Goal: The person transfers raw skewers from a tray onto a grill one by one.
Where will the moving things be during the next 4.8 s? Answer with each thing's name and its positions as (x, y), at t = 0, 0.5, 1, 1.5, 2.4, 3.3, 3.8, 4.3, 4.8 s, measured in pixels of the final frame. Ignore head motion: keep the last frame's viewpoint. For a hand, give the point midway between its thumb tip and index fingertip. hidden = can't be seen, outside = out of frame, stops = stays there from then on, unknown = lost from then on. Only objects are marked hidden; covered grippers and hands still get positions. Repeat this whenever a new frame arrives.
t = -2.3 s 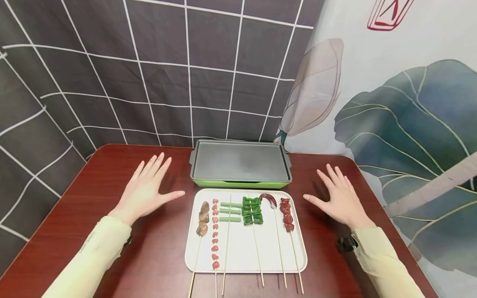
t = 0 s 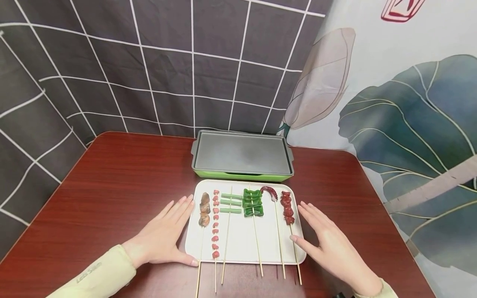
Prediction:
dark red meat skewer: (288, 218) (288, 218) (288, 218) (289, 216) (290, 213) (292, 208) (289, 185) (287, 164) (284, 151)
right hand: (297, 223) (296, 226) (300, 240) (303, 262) (307, 261) (316, 260) (308, 234) (301, 208) (294, 187)

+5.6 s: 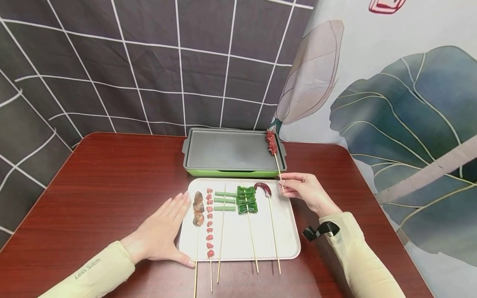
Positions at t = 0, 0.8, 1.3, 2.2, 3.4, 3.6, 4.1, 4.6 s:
right hand: (285, 181) (295, 204) (293, 226) (278, 242) (287, 251) (288, 252) (292, 248) (291, 248)

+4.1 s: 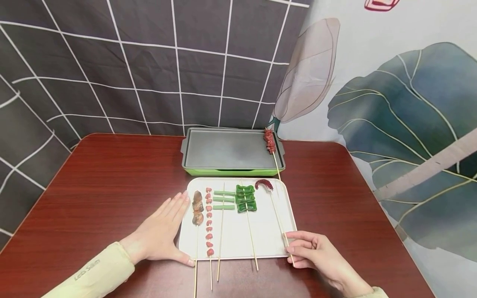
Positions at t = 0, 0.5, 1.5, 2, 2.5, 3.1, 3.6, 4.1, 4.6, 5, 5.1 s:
curved purple tentacle skewer: (271, 193) (267, 189) (270, 146) (265, 134) (263, 141) stops
right hand: (291, 246) (290, 245) (287, 204) (277, 178) (273, 175) (274, 178) (280, 183) (282, 190) (276, 208) (266, 223) (265, 225)

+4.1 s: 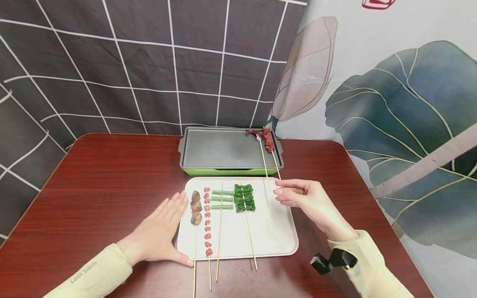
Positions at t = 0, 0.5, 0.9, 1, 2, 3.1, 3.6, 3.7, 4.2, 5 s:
right hand: (280, 189) (275, 207) (265, 222) (264, 224) (254, 244) (259, 243) (260, 244) stops

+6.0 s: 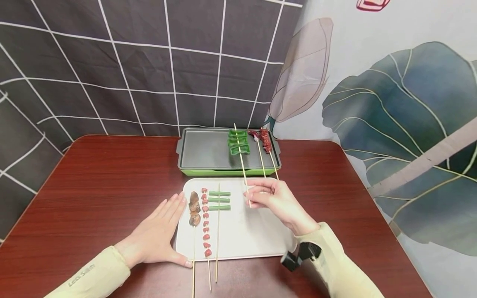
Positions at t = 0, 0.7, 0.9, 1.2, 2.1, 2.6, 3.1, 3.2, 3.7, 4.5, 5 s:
right hand: (251, 191) (253, 174) (252, 177) (252, 177) (256, 174) (268, 186) (255, 223) (251, 229) (236, 250) (234, 255) (223, 268)

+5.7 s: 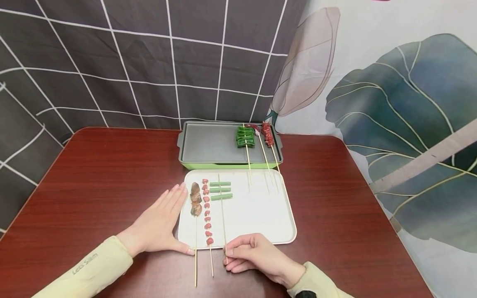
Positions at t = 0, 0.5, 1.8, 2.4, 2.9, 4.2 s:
green bean skewer: (221, 197) (223, 195) (213, 181) (229, 130) (228, 126) (226, 136)
right hand: (227, 256) (232, 248) (232, 244) (235, 183) (235, 165) (233, 170)

